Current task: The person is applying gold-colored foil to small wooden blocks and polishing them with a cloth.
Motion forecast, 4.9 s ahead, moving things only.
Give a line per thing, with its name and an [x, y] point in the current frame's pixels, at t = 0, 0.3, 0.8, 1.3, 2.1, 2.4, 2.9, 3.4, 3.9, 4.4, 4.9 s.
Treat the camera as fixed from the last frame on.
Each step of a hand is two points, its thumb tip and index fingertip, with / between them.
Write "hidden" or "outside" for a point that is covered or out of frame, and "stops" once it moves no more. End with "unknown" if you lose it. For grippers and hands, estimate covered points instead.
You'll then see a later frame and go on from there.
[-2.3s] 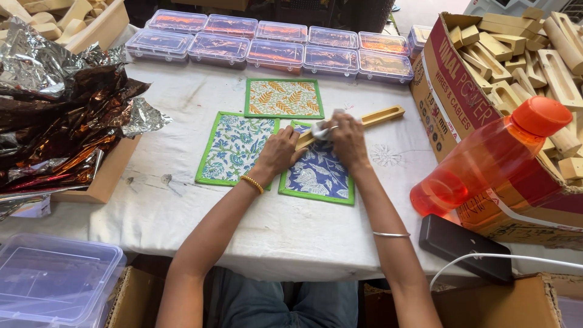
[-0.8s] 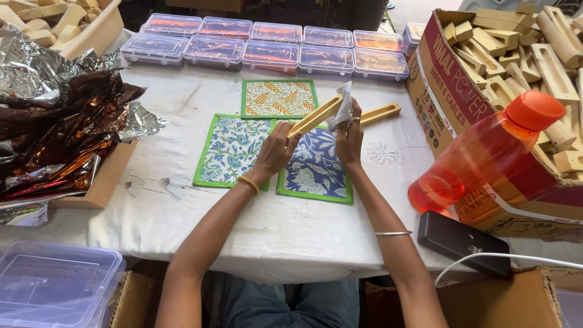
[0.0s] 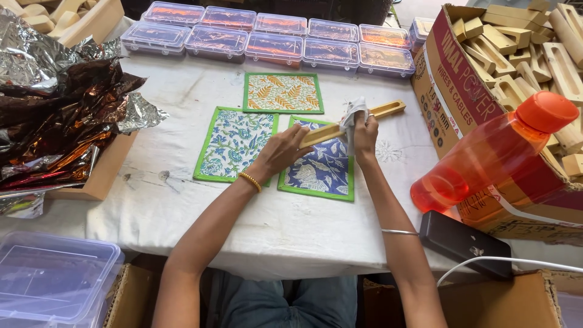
slotted wooden block: [323, 134] [320, 129] [318, 133] [326, 133] [324, 115] [327, 131] [332, 118] [330, 119] [326, 129] [320, 137] [321, 134]
white polishing cloth: [353, 118] [349, 118] [341, 124] [356, 123] [308, 132] [332, 128] [323, 130] [322, 131] [331, 127] stops
left hand: [313, 144]/[306, 134] [309, 139]/[303, 135] [312, 146]/[302, 130] [317, 147]/[305, 137] [300, 139]/[294, 130] [316, 159]/[305, 142] [310, 158]/[298, 142] [312, 162]/[296, 145] stops
right hand: [360, 107]/[349, 112] [358, 109]/[346, 120] [349, 111]/[342, 125] [374, 111]/[350, 111] [314, 124]/[308, 123] [334, 115]/[334, 111] [319, 121]/[320, 118] [319, 122]/[317, 123] [332, 115]/[333, 113] stops

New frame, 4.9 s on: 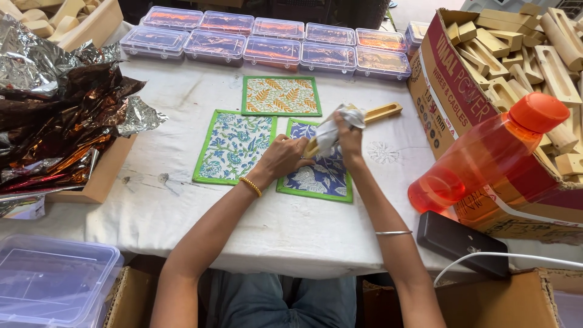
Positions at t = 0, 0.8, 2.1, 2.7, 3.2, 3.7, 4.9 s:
slotted wooden block: [323, 137] [326, 133] [329, 119] [328, 119] [330, 133] [320, 114] [296, 121]
white polishing cloth: [335, 128] [330, 131] [323, 133] [322, 134] [332, 133] [321, 131] [313, 136]
left hand: [315, 165]/[302, 147] [315, 165]/[302, 149] [315, 165]/[300, 150] [316, 165]/[302, 148] [319, 169]/[303, 152] [316, 153]/[304, 115] [306, 141]/[284, 102]
right hand: [337, 115]/[337, 115] [329, 120]/[331, 120] [314, 129]/[316, 128] [313, 131]/[315, 129] [327, 123]/[329, 121] [307, 135]/[311, 128] [307, 142]/[312, 123]

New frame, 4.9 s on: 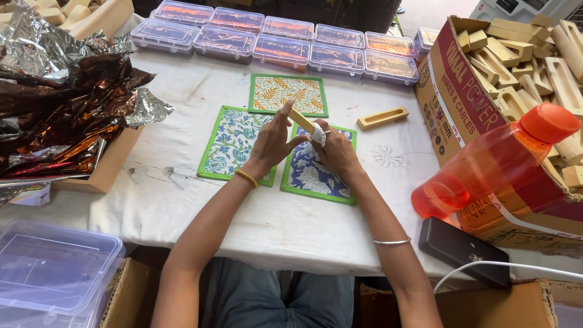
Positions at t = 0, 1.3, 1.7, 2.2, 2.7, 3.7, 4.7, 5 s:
slotted wooden block: [302, 119] [307, 131] [308, 130] [307, 131] [308, 131] [309, 134] [306, 140] [303, 138]
left hand: [310, 139]/[290, 100] [313, 138]/[304, 121] [311, 136]/[303, 120] [313, 138]/[303, 123] [313, 139]/[304, 124] [314, 142]/[307, 128] [315, 148]/[311, 134] [312, 141]/[305, 131]
right hand: [311, 140]/[317, 121] [311, 143]/[315, 119] [318, 145]/[320, 125] [317, 145]/[318, 124] [315, 143]/[317, 122] [317, 144]/[316, 121] [321, 146]/[322, 124] [322, 148]/[323, 124]

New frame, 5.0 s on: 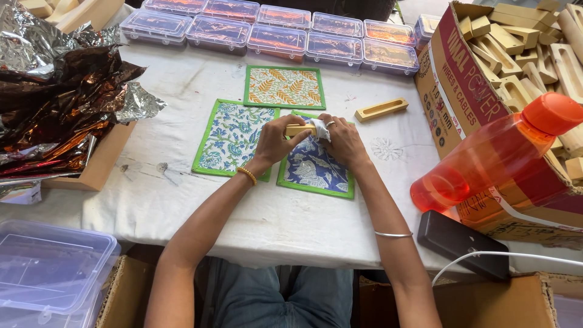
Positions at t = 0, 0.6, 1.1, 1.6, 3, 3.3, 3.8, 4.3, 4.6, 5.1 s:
slotted wooden block: [302, 130] [293, 131] [305, 140] [315, 141] [311, 143] [309, 144] [310, 144] [310, 145] [312, 145] [307, 145]
white polishing cloth: [320, 129] [320, 133] [321, 135] [333, 131] [327, 130] [323, 134] [325, 131] [324, 132] [326, 130] [316, 134]
left hand: [311, 134]/[304, 124] [303, 133]/[297, 128] [311, 146]/[297, 142] [311, 148]/[302, 137] [309, 149]/[299, 141] [307, 149]/[300, 140] [303, 139]/[300, 139] [303, 139]/[300, 138] [302, 138]/[300, 139] [299, 142]/[300, 138]
right hand: [321, 140]/[322, 116] [310, 145]/[322, 126] [314, 143]/[325, 131] [331, 112]/[335, 134] [323, 123]/[333, 141] [319, 127]/[330, 140] [320, 124]/[331, 141] [319, 124]/[331, 140] [322, 119]/[333, 138] [314, 129]/[326, 140]

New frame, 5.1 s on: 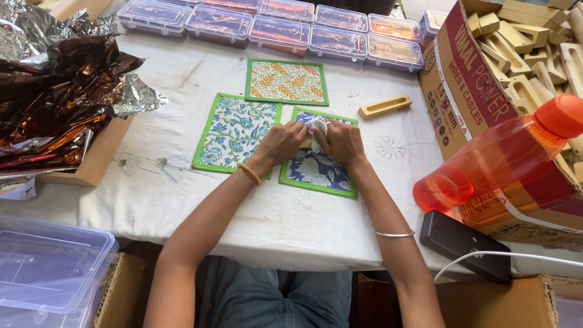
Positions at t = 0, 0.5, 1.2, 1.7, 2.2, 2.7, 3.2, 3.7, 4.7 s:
slotted wooden block: [307, 141] [312, 135] [319, 126] [320, 129] [317, 131] [315, 118] [303, 122] [307, 123] [307, 125]
white polishing cloth: [317, 130] [331, 117] [360, 105] [337, 111] [334, 108] [353, 100] [301, 123] [304, 125] [308, 123]
left hand: [299, 138]/[300, 134] [300, 138]/[301, 132] [301, 136]/[302, 128] [303, 137]/[302, 132] [306, 138]/[302, 133] [316, 134]/[310, 126] [304, 130]/[307, 125] [297, 111]/[300, 134] [301, 112]/[299, 137]
right hand: [315, 126]/[327, 137] [333, 113]/[331, 117] [371, 105]/[358, 104] [348, 102]/[337, 114] [338, 105]/[333, 115] [350, 102]/[350, 97] [307, 128]/[304, 114] [304, 129]/[305, 123] [309, 127]/[312, 121]

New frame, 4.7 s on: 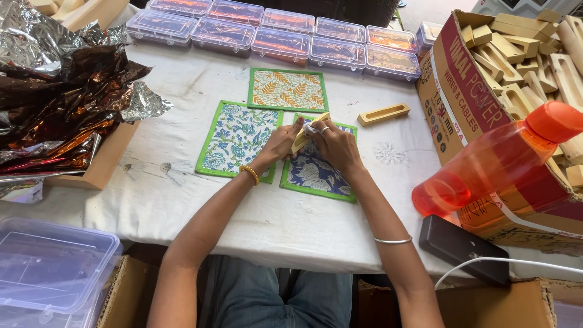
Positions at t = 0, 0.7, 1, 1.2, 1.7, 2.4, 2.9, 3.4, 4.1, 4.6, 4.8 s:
right hand: [311, 133]/[313, 127] [306, 138]/[308, 131] [309, 136]/[312, 128] [306, 139]/[309, 131] [305, 138]/[310, 129] [311, 136]/[314, 130] [305, 139]/[311, 132] [309, 136]/[315, 128] [307, 138]/[313, 135] [306, 138]/[312, 132] [303, 142]/[310, 138]

